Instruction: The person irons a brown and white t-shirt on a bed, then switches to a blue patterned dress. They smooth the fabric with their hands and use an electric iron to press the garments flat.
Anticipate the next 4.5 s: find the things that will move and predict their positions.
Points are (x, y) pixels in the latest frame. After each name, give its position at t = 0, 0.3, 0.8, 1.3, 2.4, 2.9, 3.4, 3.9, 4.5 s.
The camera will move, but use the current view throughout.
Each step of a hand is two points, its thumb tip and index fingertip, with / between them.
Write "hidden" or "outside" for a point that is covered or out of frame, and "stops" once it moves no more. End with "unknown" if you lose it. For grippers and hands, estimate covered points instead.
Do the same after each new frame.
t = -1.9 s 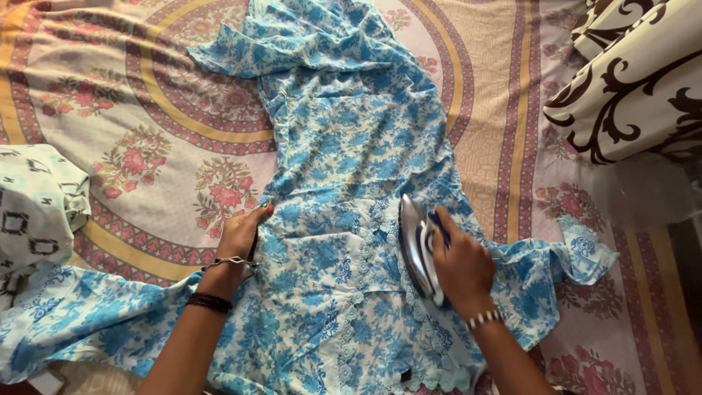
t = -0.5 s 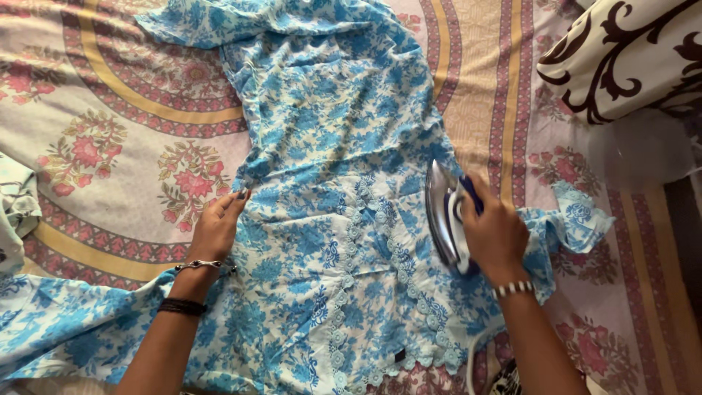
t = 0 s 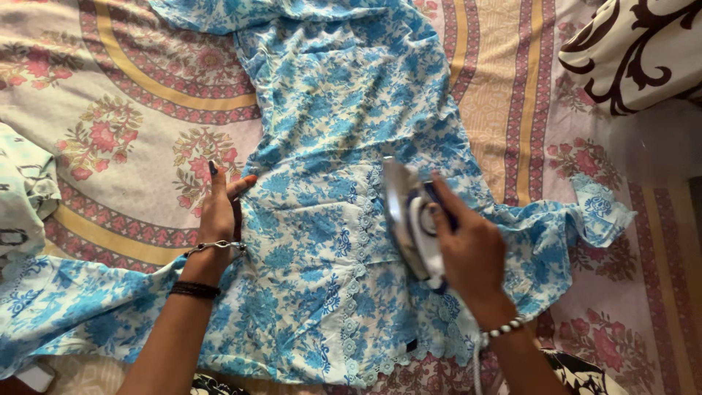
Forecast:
silver and blue electric iron: (415, 224) (362, 210) (333, 257) (330, 262) (308, 193) (315, 192) (314, 247) (319, 251) (340, 213)
left hand: (214, 169)/(251, 180) (221, 170)/(254, 182) (227, 167)/(254, 185) (256, 260)/(246, 241) (242, 252)/(230, 247) (241, 252)/(234, 241) (255, 217)/(242, 219) (258, 206)/(251, 191) (261, 172)/(267, 190)
right hand: (433, 211)/(436, 183) (366, 197)/(361, 170) (340, 248)/(330, 224) (340, 261)/(322, 231) (303, 181)/(324, 180) (314, 174)/(338, 177) (315, 236)/(334, 226) (325, 235)/(313, 206) (347, 183)/(352, 158)

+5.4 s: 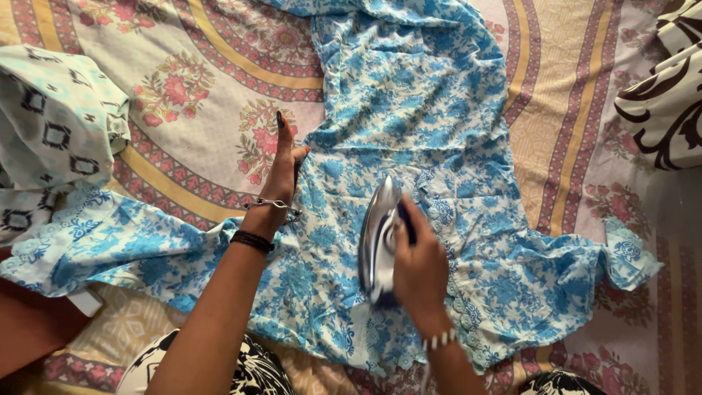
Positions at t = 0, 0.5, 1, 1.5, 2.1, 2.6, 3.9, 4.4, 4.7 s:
silver and blue electric iron: (384, 242) (408, 202) (384, 263) (409, 218) (381, 206) (352, 286) (384, 198) (370, 244) (358, 305)
left hand: (278, 128)/(289, 135) (282, 127)/(305, 150) (290, 130)/(297, 134) (295, 131)/(297, 131) (289, 128)/(308, 149) (286, 127)/(301, 147) (310, 145)/(313, 162) (297, 134)/(307, 170) (298, 134)/(307, 164)
right hand: (402, 226)/(406, 200) (427, 176)/(436, 155) (402, 246)/(419, 218) (427, 190)/(442, 167) (393, 183)/(399, 160) (367, 289)/(351, 250) (395, 169)/(402, 182) (376, 242)/(388, 243) (364, 325)/(381, 307)

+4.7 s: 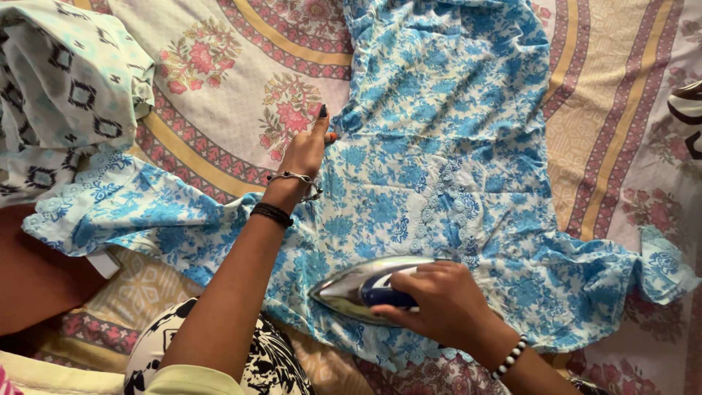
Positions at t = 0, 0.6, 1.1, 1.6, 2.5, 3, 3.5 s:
silver and blue electric iron: (373, 291) (361, 285) (383, 255) (380, 216) (364, 204) (372, 204) (389, 217)
left hand: (324, 109)/(329, 141) (323, 106)/(331, 134) (325, 106)/(332, 128) (323, 103)/(331, 123) (318, 103)/(330, 125) (323, 110)/(329, 130) (339, 129)/(335, 145)
right hand: (378, 311)/(396, 295) (361, 300)/(380, 295) (389, 247)/(400, 247) (379, 203)/(405, 208) (360, 192)/(381, 196) (369, 180)/(397, 192) (391, 196)/(413, 206)

